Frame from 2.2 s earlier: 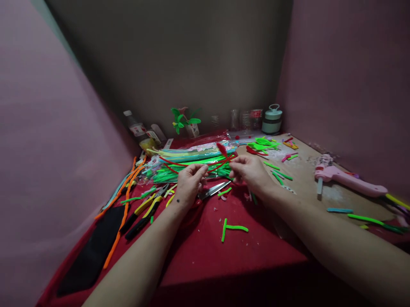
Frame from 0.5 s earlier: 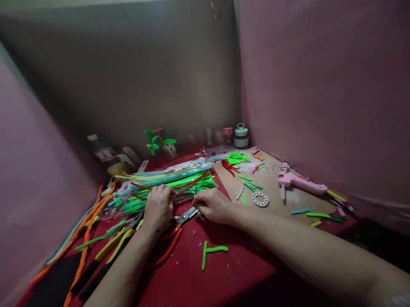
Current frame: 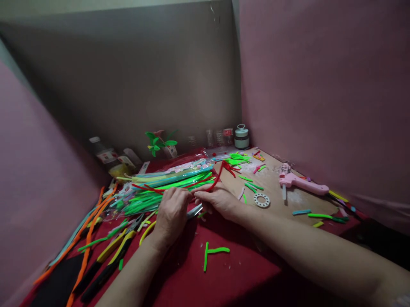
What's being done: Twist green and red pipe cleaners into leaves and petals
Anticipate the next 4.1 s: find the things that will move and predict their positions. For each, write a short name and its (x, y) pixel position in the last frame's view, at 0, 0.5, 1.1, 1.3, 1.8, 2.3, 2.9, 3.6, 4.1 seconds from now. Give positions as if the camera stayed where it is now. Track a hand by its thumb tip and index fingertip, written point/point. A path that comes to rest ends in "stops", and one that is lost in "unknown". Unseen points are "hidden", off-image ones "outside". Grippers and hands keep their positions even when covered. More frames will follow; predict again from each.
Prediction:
red pipe cleaner: (192, 194) (191, 194) (192, 197) (191, 200) (189, 205) (189, 207) (186, 198) stops
left hand: (191, 199)/(192, 203) (185, 188)/(188, 192) (183, 190)/(183, 192) (176, 189)/(176, 189) (185, 189)/(190, 189) (185, 190)/(190, 184) (190, 194)/(194, 194) (190, 190)/(194, 189) (192, 194)/(197, 195)
right hand: (193, 194)/(189, 195) (200, 191)/(197, 189) (207, 177)/(206, 179) (203, 183)/(203, 186) (197, 195)/(194, 205) (194, 202)/(194, 212) (190, 200)/(188, 216) (190, 200)/(195, 212) (191, 201)/(191, 216)

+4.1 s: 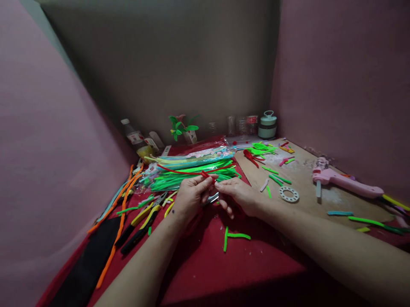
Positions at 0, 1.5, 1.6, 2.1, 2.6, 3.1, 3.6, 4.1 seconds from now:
red pipe cleaner: (210, 181) (209, 179) (208, 179) (201, 176) (198, 173) stops
left hand: (215, 177)/(219, 179) (219, 182)/(219, 184) (217, 181)/(216, 185) (211, 177)/(210, 181) (211, 176)/(211, 179) (214, 180)/(213, 184) stops
right hand: (213, 184)/(213, 199) (217, 189)/(220, 193) (217, 188)/(217, 192) (220, 189)/(221, 189) (222, 187)/(223, 184) (219, 187)/(215, 188) (216, 190)/(217, 192) (216, 185)/(218, 191)

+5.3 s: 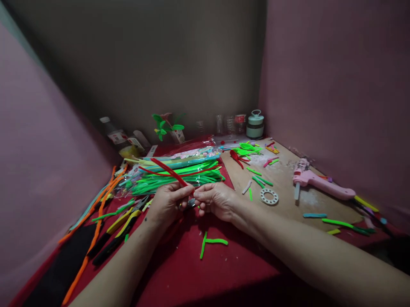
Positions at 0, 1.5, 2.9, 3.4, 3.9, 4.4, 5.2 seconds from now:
red pipe cleaner: (177, 177) (190, 183) (196, 188) (187, 202) (186, 200) (190, 197) (194, 188)
left hand: (194, 186)/(192, 191) (194, 186)/(196, 189) (195, 194)/(195, 196) (193, 203)/(186, 209) (190, 196)/(191, 195) (193, 200)/(188, 205) (191, 191)/(194, 195)
right hand: (193, 195)/(197, 194) (194, 196)/(199, 197) (198, 200)/(201, 204) (197, 203)/(199, 211) (194, 199)/(196, 202) (197, 201)/(197, 211) (195, 195)/(199, 200)

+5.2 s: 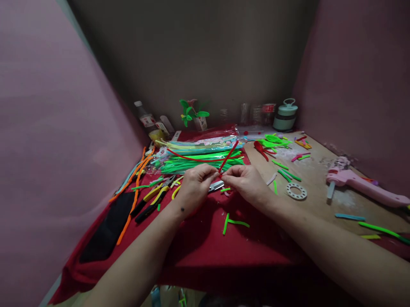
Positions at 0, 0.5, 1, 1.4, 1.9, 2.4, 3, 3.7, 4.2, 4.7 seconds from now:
red pipe cleaner: (220, 171) (219, 173) (219, 172) (213, 170) (214, 171) (212, 170) (218, 181) (223, 189) (221, 188) (220, 186)
left hand: (218, 174)/(219, 178) (220, 175)/(218, 181) (220, 173)/(215, 179) (213, 168)/(209, 175) (214, 169)/(209, 175) (212, 169)/(207, 176) (220, 178)/(217, 183) (223, 174)/(218, 178) (219, 169)/(215, 175) (217, 169)/(215, 174)
right hand: (222, 178)/(224, 183) (221, 179)/(224, 184) (221, 178)/(227, 184) (221, 177)/(222, 181) (223, 180)/(222, 183) (226, 170)/(221, 169) (221, 183)/(219, 190) (218, 181)/(224, 186) (217, 181)/(217, 182) (215, 184)/(217, 188)

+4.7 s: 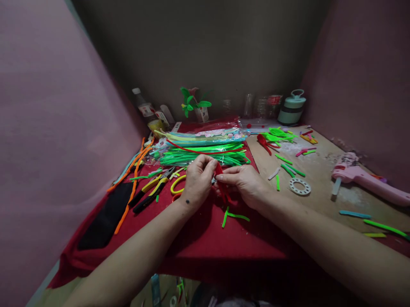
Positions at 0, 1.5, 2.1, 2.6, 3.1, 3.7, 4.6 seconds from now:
red pipe cleaner: (220, 179) (223, 181) (222, 174) (220, 175) (220, 176) (223, 183) (232, 162)
left hand: (217, 161)/(215, 166) (222, 164)/(220, 167) (222, 162)/(223, 167) (221, 163)/(220, 171) (224, 166)/(216, 173) (225, 169)/(218, 172) (229, 174)/(232, 177)
right hand: (215, 177)/(217, 180) (219, 181)/(219, 182) (218, 178)/(219, 185) (217, 181)/(222, 188) (217, 183)/(221, 188) (219, 180)/(219, 180) (228, 165)/(232, 165)

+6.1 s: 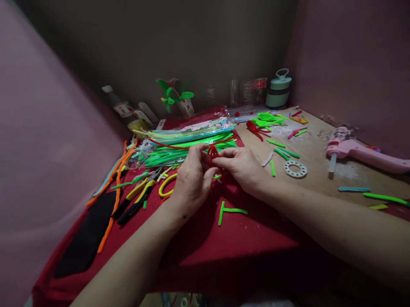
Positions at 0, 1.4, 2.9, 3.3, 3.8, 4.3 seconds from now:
red pipe cleaner: (212, 154) (217, 154) (223, 154) (224, 154) (220, 158) (211, 150)
left hand: (213, 169)/(209, 149) (212, 169)/(216, 161) (220, 160)/(218, 165) (222, 160)/(219, 164) (216, 165)/(218, 175) (212, 158)/(210, 165)
right hand: (214, 163)/(217, 166) (217, 159)/(218, 159) (218, 148)/(224, 154) (217, 149)/(223, 157) (213, 155)/(222, 163) (211, 156)/(216, 163)

